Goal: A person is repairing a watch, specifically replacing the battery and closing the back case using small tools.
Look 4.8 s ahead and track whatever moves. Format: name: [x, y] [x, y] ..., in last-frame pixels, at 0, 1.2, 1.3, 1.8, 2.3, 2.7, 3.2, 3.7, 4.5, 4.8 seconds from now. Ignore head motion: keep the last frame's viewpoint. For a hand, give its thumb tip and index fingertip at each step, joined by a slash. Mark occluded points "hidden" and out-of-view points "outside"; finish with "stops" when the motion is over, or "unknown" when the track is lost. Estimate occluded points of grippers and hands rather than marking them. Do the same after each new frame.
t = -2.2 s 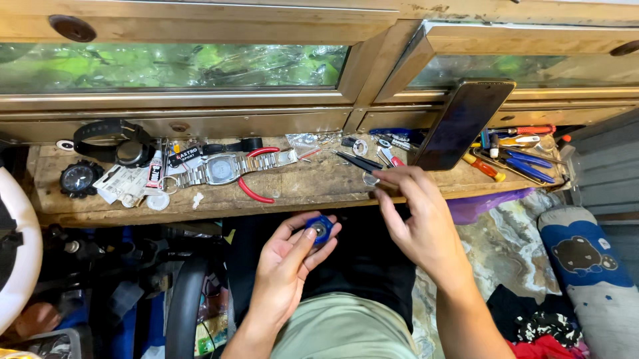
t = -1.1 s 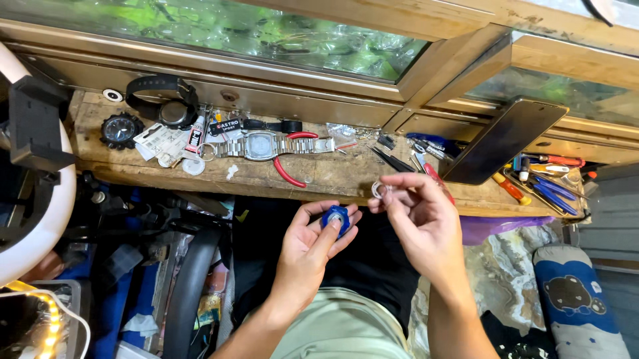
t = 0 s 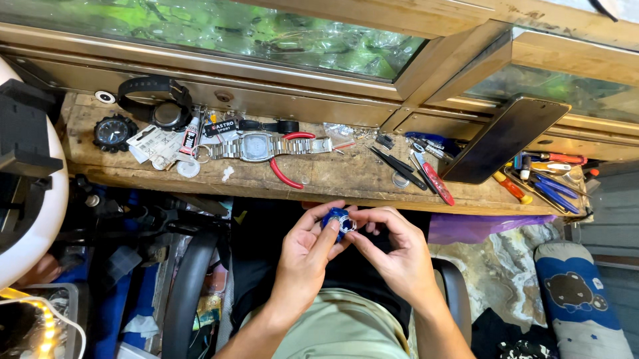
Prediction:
left hand: [336, 223]/[341, 204] [341, 228]/[345, 202] [341, 226]/[345, 202] [343, 227]/[347, 202] [342, 226]/[344, 205] [341, 226]/[341, 205] [337, 224]/[338, 206] [345, 226]/[349, 214] [346, 230]/[348, 211] [352, 236]/[348, 215]
right hand: [349, 236]/[352, 218] [346, 232]/[346, 217] [344, 233]/[347, 217] [351, 227]/[357, 211] [352, 224]/[354, 214] [349, 226]/[351, 214] [344, 226]/[349, 214] [352, 225]/[362, 213] [360, 226]/[369, 213] [358, 229]/[367, 219]

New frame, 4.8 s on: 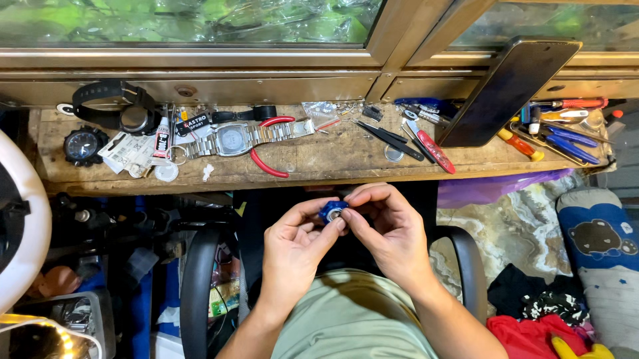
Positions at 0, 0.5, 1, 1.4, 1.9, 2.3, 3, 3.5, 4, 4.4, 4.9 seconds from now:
blue watch case: [334, 212] [326, 210] [304, 206] [302, 208] [316, 215] [319, 216] [325, 220] [324, 222] [322, 230] [328, 236] [331, 225]
white plastic spacer ring: [335, 214] [327, 211] [305, 208] [302, 209] [316, 216] [319, 217] [325, 222] [324, 224] hidden hidden hidden
thin watch stem with crown: hidden hidden hidden hidden [339, 213] [337, 211] [342, 216] [342, 221] [340, 226] hidden hidden
left hand: [342, 224]/[336, 201] [331, 221]/[327, 200] [310, 216]/[305, 193] [307, 215]/[305, 196] [321, 224]/[317, 202] [324, 225]/[322, 203] [331, 229]/[328, 204] [326, 230]/[329, 201] [324, 236]/[327, 223] [332, 244]/[337, 230] [332, 227]/[337, 216]
right hand: [347, 216]/[355, 205] [364, 192]/[365, 182] [372, 142]/[367, 129] [369, 144]/[372, 139] [346, 212]/[353, 208] [344, 210]/[350, 207] [346, 218]/[350, 213] [347, 224]/[350, 216] [346, 226]/[346, 219] [349, 237]/[345, 229] [351, 225]/[351, 223]

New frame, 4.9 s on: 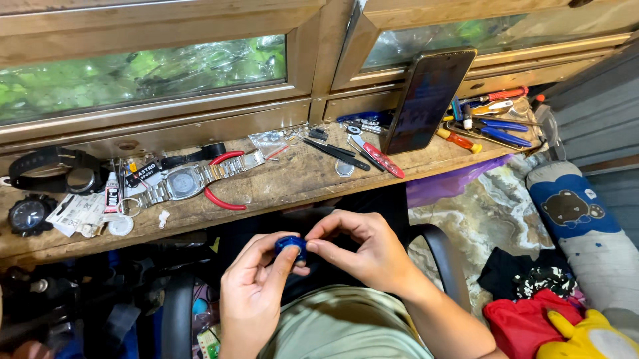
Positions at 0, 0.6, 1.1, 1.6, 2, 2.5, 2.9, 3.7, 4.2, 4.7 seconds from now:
blue watch case: [291, 248] [292, 252] [291, 252] [289, 252] [294, 252] [298, 253] [300, 257] [304, 255] [301, 259] [302, 261]
thin watch stem with crown: hidden hidden hidden [308, 247] [310, 248] hidden hidden [322, 246] stops
left hand: [292, 251]/[296, 239] [294, 255]/[297, 247] [294, 256]/[297, 243] [290, 257]/[293, 242] [296, 258]/[299, 243] [299, 257]/[304, 236] [300, 261]/[305, 239] [309, 265]/[306, 240] [302, 264]/[304, 245] [306, 264]/[309, 248]
right hand: [309, 246]/[309, 244] [314, 252]/[312, 246] [311, 244]/[314, 251] [320, 243]/[319, 237] [315, 248]/[314, 247] [317, 250]/[319, 251] [320, 250]/[323, 250] [325, 249]/[329, 245] [322, 251]/[325, 249] [323, 254]/[324, 251]

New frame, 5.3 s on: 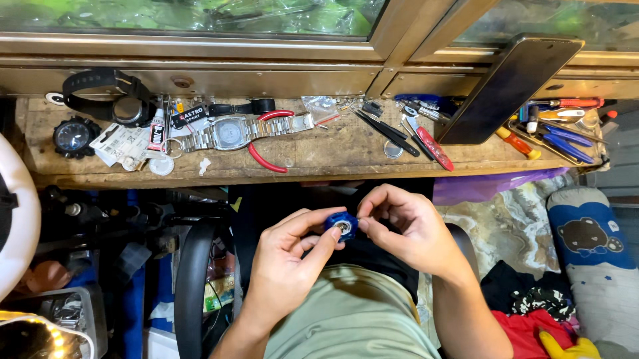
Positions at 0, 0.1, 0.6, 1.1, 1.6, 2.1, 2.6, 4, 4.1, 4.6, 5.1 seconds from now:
blue watch case: [341, 226] [341, 227] [342, 226] [340, 229] [325, 207] [328, 206] [332, 207] [330, 198] [330, 198] [332, 198] [336, 200]
white plastic spacer ring: [341, 228] [341, 228] [343, 228] [341, 230] [326, 208] [328, 206] [332, 208] [330, 199] [330, 198] hidden hidden
round metal case back: [393, 149] [393, 149] [393, 149] [393, 149] [393, 149] [394, 156] [384, 156] [355, 194] [357, 194] [338, 200] [343, 199]
left hand: [337, 233]/[343, 211] [338, 234]/[344, 217] [338, 230]/[346, 218] [338, 233]/[346, 216] [325, 214]/[325, 198] [326, 215]/[323, 198] [330, 215]/[328, 199] [319, 209]/[324, 195] [321, 210]/[325, 195] [323, 211]/[328, 197] [328, 213]/[333, 198]
right hand: [359, 222]/[362, 218] [359, 222]/[362, 219] [360, 223]/[360, 223] [358, 228]/[358, 225] [385, 182]/[393, 155] [397, 172]/[404, 157] [387, 163]/[393, 152] [364, 201]/[356, 182] [362, 202]/[359, 186] [347, 209]/[355, 200] [347, 203]/[351, 193]

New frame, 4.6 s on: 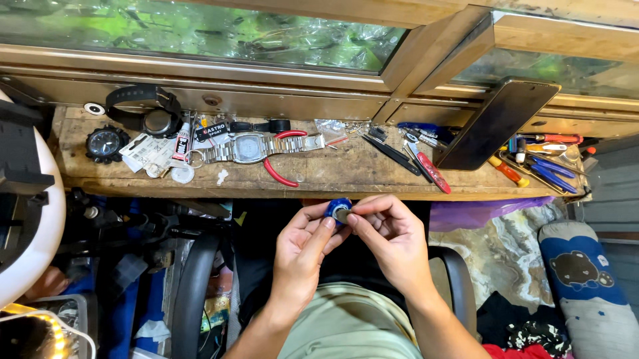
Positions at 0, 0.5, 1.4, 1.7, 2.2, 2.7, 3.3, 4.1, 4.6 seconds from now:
blue watch case: [338, 210] [341, 212] [341, 217] [342, 220] [346, 187] [348, 165] stops
round metal case back: [342, 214] [346, 214] [342, 221] [342, 224] [344, 190] [346, 165] stops
black tweezers: [391, 155] [391, 155] [391, 155] [391, 155] [391, 155] [391, 155] [391, 150] [412, 131] [453, 170]
left hand: [329, 222]/[334, 209] [334, 223]/[339, 211] [337, 226]/[337, 201] [340, 229]/[338, 196] [350, 206]/[345, 172] [354, 186]/[353, 168] [347, 178]/[348, 168] stops
right hand: [352, 221]/[360, 212] [352, 215]/[356, 206] [354, 220]/[349, 207] [352, 224]/[349, 213] [353, 191]/[352, 187] [359, 169]/[361, 170] [396, 165]/[401, 156] [424, 152]/[427, 145] [455, 168]/[460, 157]

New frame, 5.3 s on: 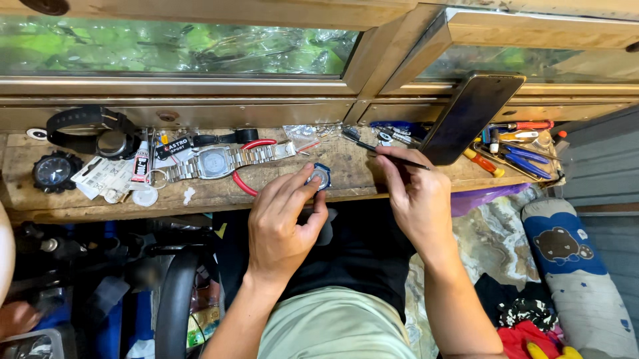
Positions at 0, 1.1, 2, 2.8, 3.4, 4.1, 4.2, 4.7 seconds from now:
black tweezers: [401, 161] [403, 144] [397, 173] [374, 177] stops
left hand: [320, 190]/[319, 180] [319, 190]/[318, 180] [318, 189]/[317, 177] [321, 191]/[325, 167] stops
right hand: [381, 156]/[376, 149] [384, 142]/[381, 135] [375, 167]/[369, 164] [352, 173]/[348, 169] stops

